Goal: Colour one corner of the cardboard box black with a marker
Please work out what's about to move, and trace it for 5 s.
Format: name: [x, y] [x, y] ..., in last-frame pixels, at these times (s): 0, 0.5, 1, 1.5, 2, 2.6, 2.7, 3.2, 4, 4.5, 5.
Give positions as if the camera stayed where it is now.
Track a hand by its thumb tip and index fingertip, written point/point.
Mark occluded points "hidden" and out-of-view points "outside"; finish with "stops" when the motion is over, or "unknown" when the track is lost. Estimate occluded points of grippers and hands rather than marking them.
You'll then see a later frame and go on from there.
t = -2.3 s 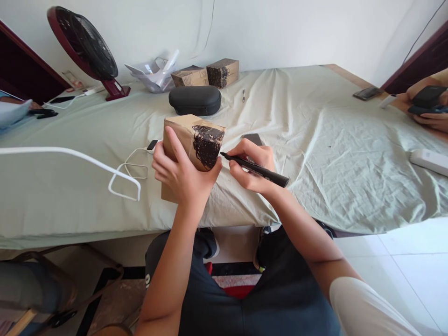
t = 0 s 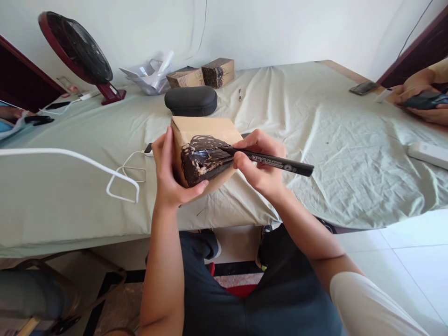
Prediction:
cardboard box with blackened corner: [205, 157] [206, 155] [201, 155] [191, 153] [190, 154] [190, 155] [189, 155] [189, 154] [193, 154] stops
black marker: [270, 161] [267, 153] [270, 163] [252, 160] [252, 158] [245, 164] [244, 164] [244, 166] [246, 166] stops
left hand: [215, 188]/[171, 126] [215, 189]/[174, 129] [205, 179]/[162, 129] [188, 176]/[148, 131] [183, 175]/[152, 136] [184, 178]/[151, 137] [183, 179]/[150, 137] [185, 179]/[151, 135] [188, 176]/[155, 135] stops
right hand: [234, 152]/[238, 155] [234, 154]/[238, 156] [236, 165]/[237, 160] [251, 152]/[252, 148] [253, 159]/[248, 156] [245, 165]/[239, 164] [244, 165]/[238, 163] [231, 167]/[229, 161] [234, 165]/[235, 163] [235, 164]/[234, 163] [239, 164]/[238, 162]

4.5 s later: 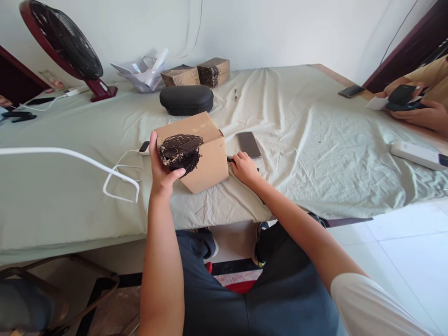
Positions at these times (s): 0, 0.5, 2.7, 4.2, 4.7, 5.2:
cardboard box with blackened corner: [192, 152] [192, 152] [225, 171] [214, 153] [226, 139] [218, 158]
left hand: [186, 174]/[154, 133] [186, 174]/[154, 133] [212, 188]/[193, 161] [171, 173]/[200, 156] [215, 187]/[210, 164] [186, 177]/[196, 164]
right hand: [232, 163]/[232, 162] [236, 162]/[235, 161] [307, 132]/[253, 113] [250, 152]/[224, 160] unknown

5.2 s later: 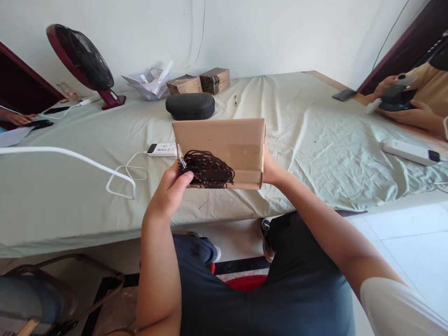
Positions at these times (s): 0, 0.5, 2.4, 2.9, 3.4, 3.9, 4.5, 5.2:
cardboard box with blackened corner: [220, 153] [216, 154] [205, 161] [205, 161] [205, 160] [203, 161] [214, 158] [217, 143]
left hand: [193, 169]/[200, 159] [194, 165]/[198, 156] [193, 162]/[195, 151] [195, 164]/[196, 156] [198, 171]/[191, 164] [199, 179]/[194, 161] [183, 153]/[200, 157] unknown
right hand: [236, 184]/[242, 125] [230, 183]/[246, 125] [219, 190]/[231, 141] [237, 181]/[234, 146] [247, 168]/[244, 166] [246, 167]/[244, 161] [237, 149]/[220, 164] [233, 170]/[242, 127]

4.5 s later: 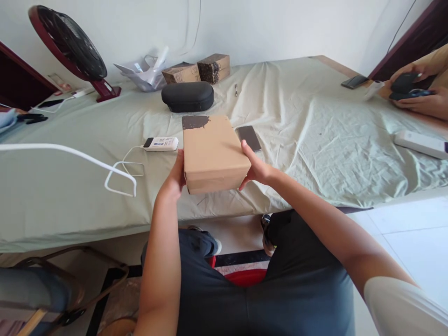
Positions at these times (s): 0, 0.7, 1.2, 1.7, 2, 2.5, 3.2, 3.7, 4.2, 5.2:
cardboard box with blackened corner: [212, 153] [213, 136] [182, 136] [198, 148] [200, 148] [207, 150] [218, 147] [215, 147] [206, 145] [219, 157]
black marker: hidden hidden [243, 161] [243, 156] [252, 152] [282, 136] [257, 183] [257, 183] [259, 183] [257, 175]
right hand: [236, 143]/[218, 159] [231, 166]/[242, 119] [238, 161]/[237, 154] [237, 154]/[237, 155] [250, 165]/[243, 151] [262, 120]/[259, 130] [236, 173]/[233, 172] [239, 169]/[239, 172] [242, 172]/[239, 174] [238, 172]/[237, 170]

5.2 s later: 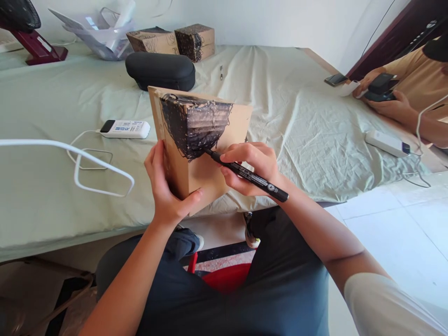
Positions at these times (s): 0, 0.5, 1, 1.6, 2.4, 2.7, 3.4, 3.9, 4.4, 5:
cardboard box with blackened corner: [199, 147] [204, 149] [203, 148] [202, 146] [205, 148] [206, 149] [202, 147] [196, 144] [190, 143] [146, 132]
black marker: [249, 175] [261, 159] [280, 147] [290, 168] [296, 157] [291, 156] [298, 141] [303, 132] [279, 151] [255, 129]
right hand: [223, 168]/[221, 165] [237, 148]/[239, 143] [254, 138]/[262, 133] [237, 176]/[237, 169] [242, 159]/[248, 157] [241, 152]/[246, 151] [248, 130]/[258, 141] [255, 132]/[266, 144] [241, 151]/[247, 154] [250, 118]/[238, 112]

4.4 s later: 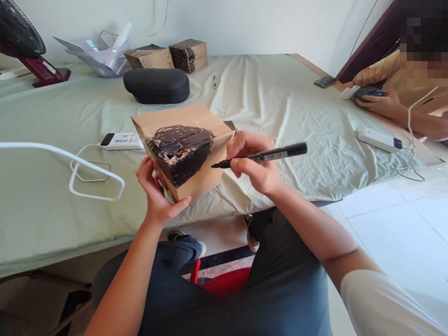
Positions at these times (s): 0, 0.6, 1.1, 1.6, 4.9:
cardboard box with blackened corner: [183, 151] [142, 144] [146, 145] [146, 145] [184, 140]
black marker: [260, 156] [241, 136] [232, 159] [230, 154] hidden
left hand: [191, 199]/[151, 162] [162, 186]/[117, 158] [167, 186]/[127, 159] [167, 186]/[127, 157] [176, 195]/[100, 153]
right hand: [225, 157]/[232, 160] [235, 126]/[225, 121] [229, 151]/[229, 144] [232, 156]/[226, 155] [222, 188]/[218, 102]

